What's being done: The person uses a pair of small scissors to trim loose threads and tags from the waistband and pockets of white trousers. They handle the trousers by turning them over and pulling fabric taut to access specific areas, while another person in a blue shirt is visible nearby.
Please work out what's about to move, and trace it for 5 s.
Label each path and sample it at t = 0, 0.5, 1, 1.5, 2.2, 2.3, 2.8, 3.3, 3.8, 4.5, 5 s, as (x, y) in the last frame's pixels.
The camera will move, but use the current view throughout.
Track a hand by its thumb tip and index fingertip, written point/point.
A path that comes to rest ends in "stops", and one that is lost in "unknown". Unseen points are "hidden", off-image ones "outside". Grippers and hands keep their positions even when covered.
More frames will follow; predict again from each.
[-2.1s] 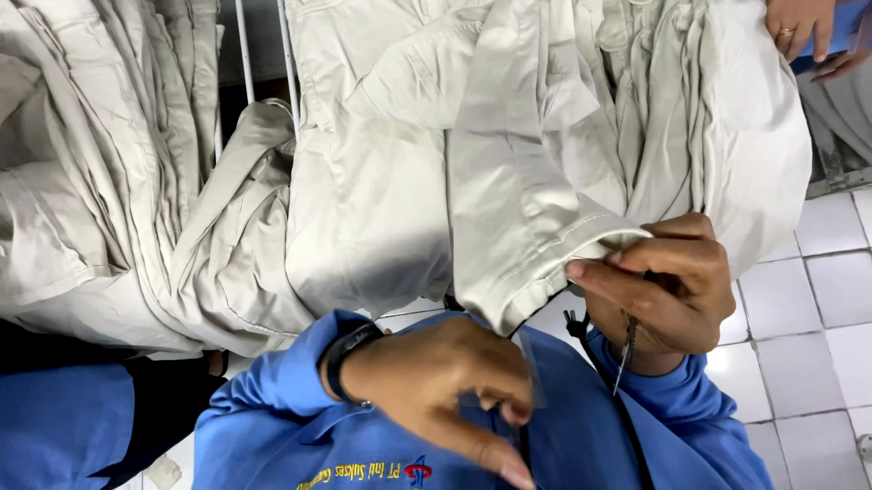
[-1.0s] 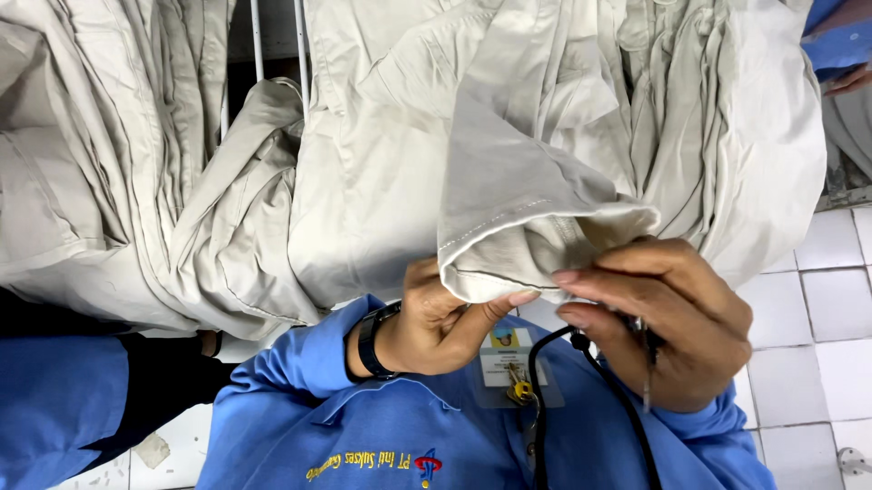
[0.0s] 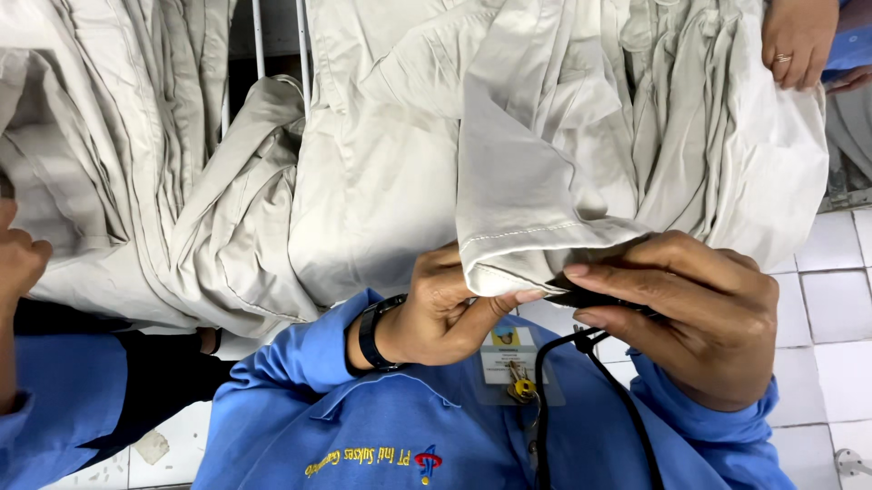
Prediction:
off-white trousers: (525, 122) (518, 130) (512, 127) (507, 117) (470, 124) (460, 127) (462, 73) (525, 58) (530, 109) (474, 160) (430, 228)
small black thread scissors: (599, 293) (668, 296) (608, 298) (591, 289) (638, 294) (611, 320) (744, 152) (622, 182) (603, 215) (467, 321) (503, 337)
left hand: (527, 300)/(540, 293) (521, 290)/(538, 280) (494, 287)/(505, 275) (497, 289)/(507, 277) (477, 293)/(488, 281) (475, 298)/(486, 289) (163, 165)/(148, 140) (590, 223)/(593, 222) (553, 272)/(547, 267) (439, 298)/(445, 283) (435, 344)/(435, 343)
right hand: (583, 320)/(580, 274) (571, 345)/(603, 256) (587, 324)/(603, 266) (568, 312)/(595, 269) (547, 315)/(559, 288) (522, 316)/(530, 298) (672, 139)/(689, 148) (595, 184)/(602, 166) (563, 240)/(585, 228) (441, 355)/(422, 298) (463, 371)/(448, 313)

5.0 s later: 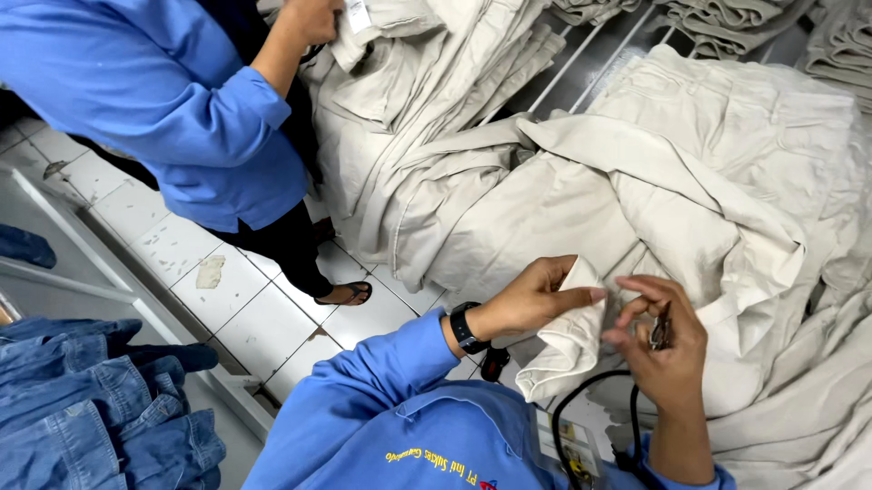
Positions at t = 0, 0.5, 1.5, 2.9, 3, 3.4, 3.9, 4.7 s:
off-white trousers: (674, 225) (685, 227) (727, 242) (769, 247) (769, 248) (773, 257) (778, 259) (772, 250)
small black thread scissors: (658, 331) (675, 375) (781, 410) (809, 440) (766, 427) (726, 408) (734, 409) (762, 425)
left hand: (604, 301)/(599, 304) (625, 373)/(629, 331) (607, 329)/(585, 345) (673, 369)/(605, 355) (676, 369)/(607, 354) (691, 384)/(622, 366) (686, 383)/(624, 365) (673, 347)/(612, 337)
right hand: (606, 333)/(627, 291) (635, 350)/(642, 318) (718, 387)/(687, 380) (754, 486)/(792, 390) (735, 437)/(762, 396) (708, 424)/(738, 400) (731, 425)/(742, 404) (738, 435)/(751, 392)

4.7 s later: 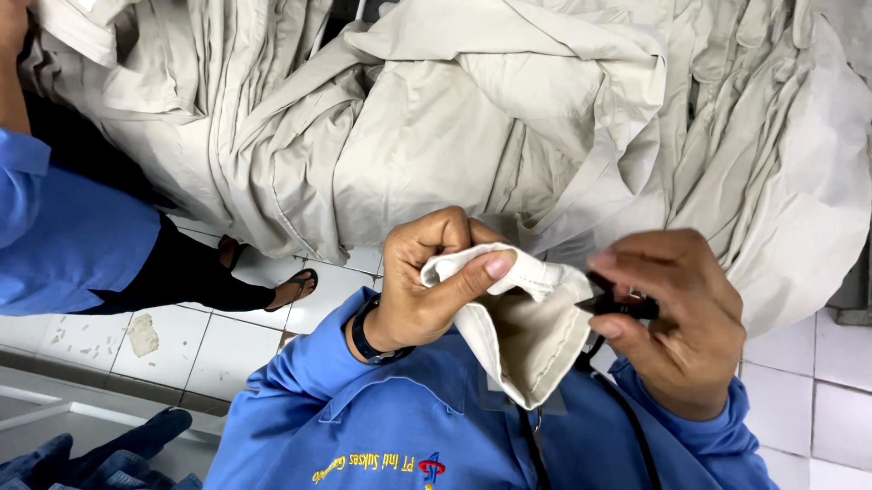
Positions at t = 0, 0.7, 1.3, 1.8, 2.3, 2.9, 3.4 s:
off-white trousers: (565, 109) (503, 107) (574, 94) (565, 102) (561, 105) (522, 109) (307, 118)
small black thread scissors: (620, 304) (554, 302) (680, 349) hidden hidden (602, 91) (432, 44)
left hand: (508, 266)/(450, 281) (458, 195)/(418, 201) (506, 265)/(501, 283) (452, 111)/(419, 68) (462, 82)/(478, 62) (449, 58)/(444, 55) (190, 74)/(185, 77)
right hand: (600, 326)/(604, 272) (504, 289)/(492, 275) (608, 285)/(610, 292) unknown

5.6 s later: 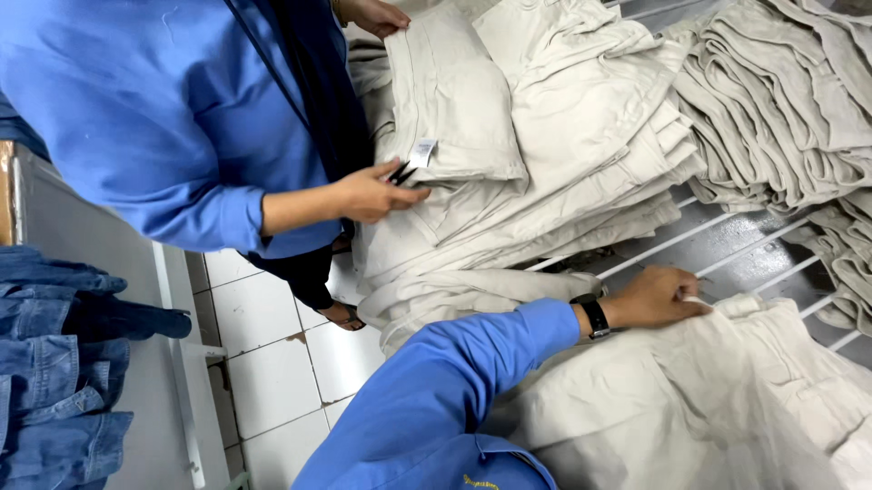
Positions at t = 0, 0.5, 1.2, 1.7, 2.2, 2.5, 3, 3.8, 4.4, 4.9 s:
off-white trousers: (654, 408) outside outside outside outside outside outside outside outside outside
left hand: (711, 325)/(699, 313) (684, 455)/(706, 421) outside/(740, 460) outside outside outside outside outside outside outside

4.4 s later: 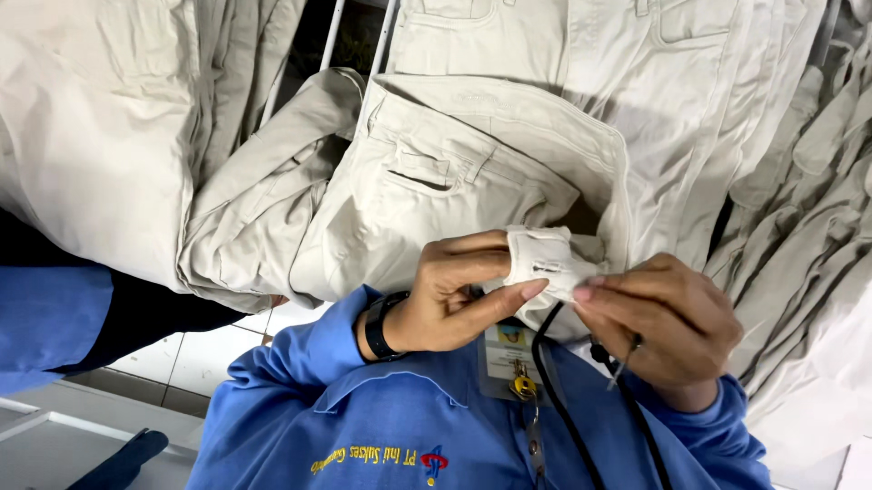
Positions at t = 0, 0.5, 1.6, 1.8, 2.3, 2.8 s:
off-white trousers: (456, 197) (451, 198) (459, 203) (465, 205) (467, 205) (473, 204)
small black thread scissors: (624, 359) (594, 305) (635, 298) (613, 319) (611, 325) (615, 312)
left hand: (542, 294)/(553, 279) (540, 320)/(494, 317) (550, 320)/(531, 328) (547, 306)/(551, 314) (558, 317)/(566, 319) (563, 311)/(571, 312)
right hand: (570, 307)/(596, 291) (572, 331)/(582, 283) (596, 316)/(609, 286) (599, 347)/(614, 311) (601, 346)/(610, 315) (606, 332)/(633, 303)

